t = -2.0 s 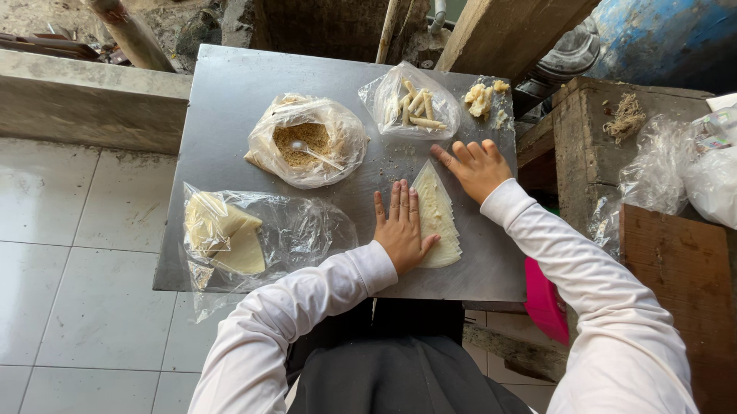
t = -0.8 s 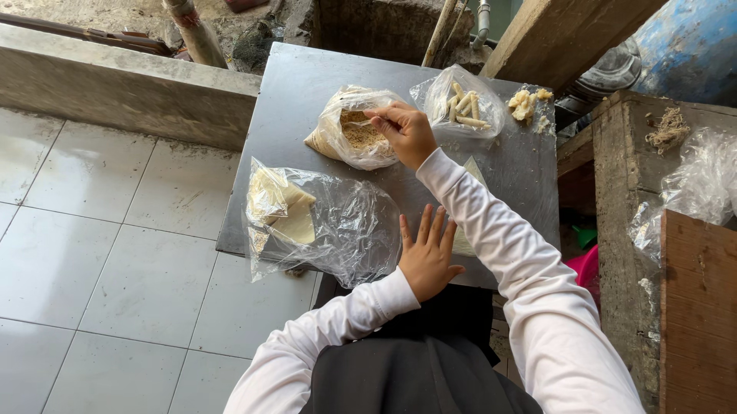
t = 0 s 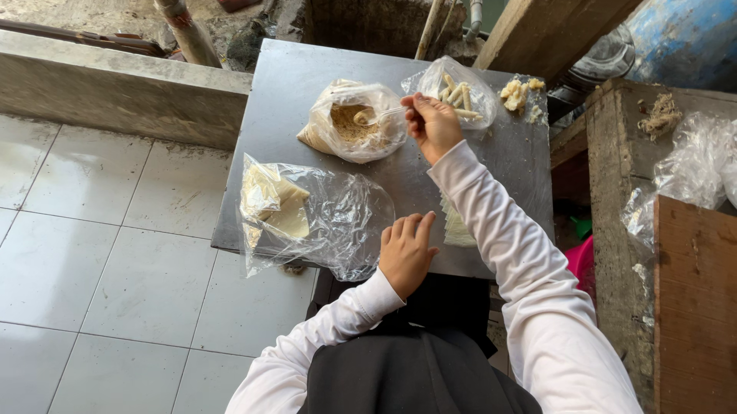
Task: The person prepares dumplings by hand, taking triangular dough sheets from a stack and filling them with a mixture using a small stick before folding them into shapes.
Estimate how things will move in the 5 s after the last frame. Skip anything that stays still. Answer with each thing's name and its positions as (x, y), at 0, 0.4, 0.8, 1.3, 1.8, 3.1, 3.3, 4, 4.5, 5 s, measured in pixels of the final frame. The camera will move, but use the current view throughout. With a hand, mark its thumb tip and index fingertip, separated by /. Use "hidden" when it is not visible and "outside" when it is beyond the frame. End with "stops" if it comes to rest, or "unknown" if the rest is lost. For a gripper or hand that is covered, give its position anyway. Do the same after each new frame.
small clear plastic spoon: (383, 114) (461, 167) (483, 221) (490, 230) (438, 125) (368, 126) stops
left hand: (436, 252)/(432, 213) (447, 247)/(443, 214) (453, 242)/(452, 209) (451, 242)/(449, 209) (439, 243)/(434, 210) (453, 239)/(448, 205) (454, 236)/(450, 204) (471, 233)/(470, 203) (469, 239)/(479, 217) (465, 226)/(471, 211)
right hand: (419, 95)/(407, 104) (504, 158)/(490, 162) (522, 212)/(506, 215) (528, 231)/(516, 229) (481, 135)/(463, 122) (491, 233)/(504, 213) (491, 232)/(502, 211) (490, 235)/(499, 211) (482, 232)/(492, 210) (476, 234)/(485, 208)

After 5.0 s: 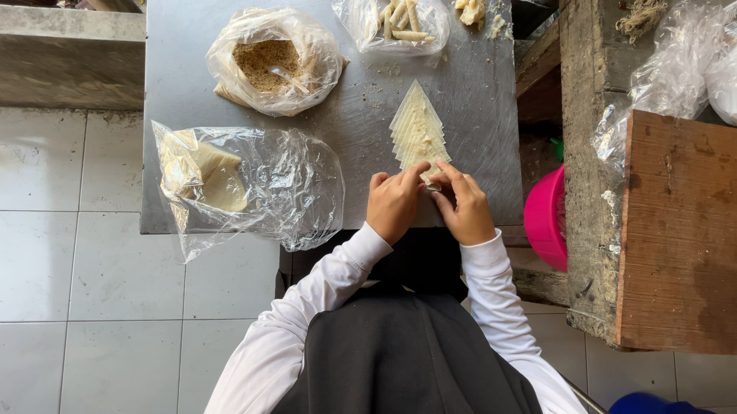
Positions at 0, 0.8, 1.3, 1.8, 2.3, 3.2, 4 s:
triangular dough sheet: (430, 173) (426, 161) (424, 165) (424, 162) (426, 162) (423, 156) (422, 142)
left hand: (422, 182)/(426, 164) (418, 173)/(421, 149) (422, 173)/(410, 145) (419, 170)/(414, 149) (416, 164)/(418, 142) (418, 157)/(407, 130) (415, 177)/(396, 131)
right hand: (435, 189)/(440, 160) (435, 172)/(432, 139) (431, 169)/(437, 136) (431, 161)/(435, 137) (431, 162)/(432, 138) (429, 155)/(441, 125) (427, 125)/(437, 101)

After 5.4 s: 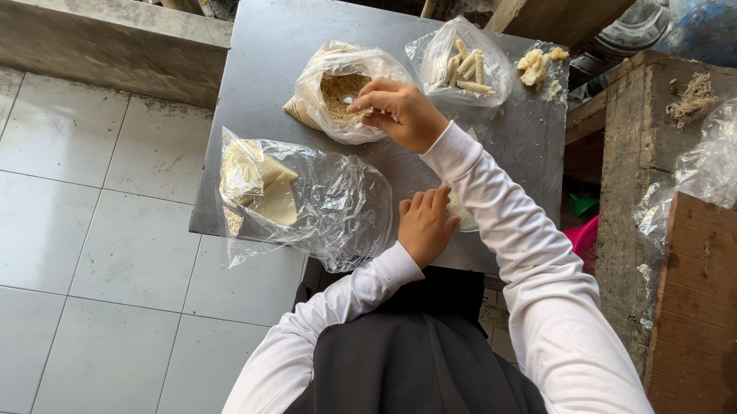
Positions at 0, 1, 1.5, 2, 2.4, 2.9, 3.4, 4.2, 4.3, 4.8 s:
small clear plastic spoon: (360, 108) (371, 93) (368, 88) (374, 85) (467, 118) (492, 203) (496, 210) (506, 214) (507, 210) (486, 144)
right hand: (362, 120)/(352, 110) (375, 64)/(370, 41) (383, 64)/(379, 49) (411, 58)/(412, 38) (514, 100)/(515, 84) (529, 189)/(527, 178) (527, 203)/(527, 188) (545, 210)/(543, 195) (546, 206)/(544, 193) (535, 133)/(530, 122)

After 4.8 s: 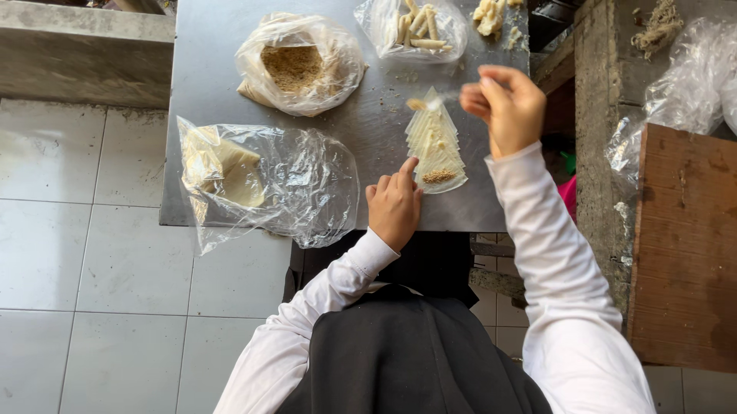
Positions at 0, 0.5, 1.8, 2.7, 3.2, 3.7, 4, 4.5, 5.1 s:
small clear plastic spoon: (442, 99) (321, 59) (317, 65) stops
left hand: (420, 192)/(413, 158) (417, 196)/(408, 163) (436, 183)/(450, 159) (439, 183)/(448, 156) (433, 173)/(434, 142) (435, 180)/(436, 149) (434, 173)/(430, 147) stops
right hand: (489, 81)/(484, 72) (327, 36)/(336, 21) (460, 178)/(467, 174) (451, 178)/(457, 161) (447, 170)/(446, 142) (451, 173)/(450, 144) (451, 167)/(453, 145) (449, 173)/(452, 146) (445, 167)/(449, 145)

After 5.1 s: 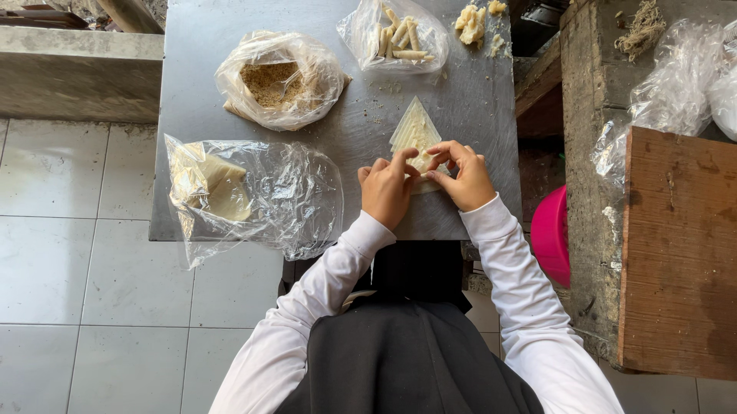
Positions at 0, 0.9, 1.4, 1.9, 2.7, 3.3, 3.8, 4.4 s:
small clear plastic spoon: (293, 79) (293, 79) (293, 79) (293, 79) hidden hidden (284, 65) (297, 75)
left hand: (416, 176)/(416, 152) (413, 177)/(408, 153) (418, 184)/(410, 160) (411, 160)/(386, 125) (407, 193)/(396, 156) (406, 193)/(395, 159) (399, 190)/(395, 168) (399, 203)/(400, 197)
right hand: (427, 174)/(430, 152) (423, 172)/(427, 153) (426, 181)/(428, 162) (421, 154)/(432, 138) (421, 29)/(427, 20) (310, 55)/(322, 44) (288, 52)/(288, 47) (297, 49)/(294, 58)

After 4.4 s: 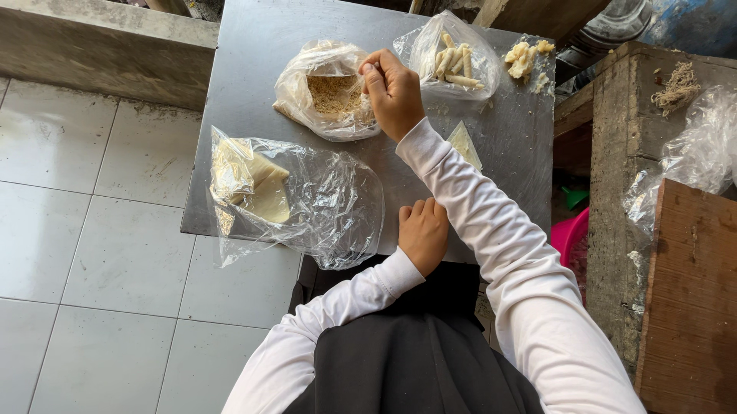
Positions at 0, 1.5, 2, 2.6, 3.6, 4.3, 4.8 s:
small clear plastic spoon: (358, 90) (476, 209) (470, 216) (496, 190) (357, 105) stops
left hand: (437, 226)/(440, 221) (435, 225)/(430, 192) (435, 222)/(432, 191) (429, 218)/(428, 190) (446, 220)/(437, 185) stops
right hand: (367, 66)/(362, 74) (515, 201)/(503, 201) (507, 215)/(498, 215) (538, 194)/(525, 190) (476, 228)/(484, 219) (457, 225)/(463, 214) (456, 228)/(456, 220)

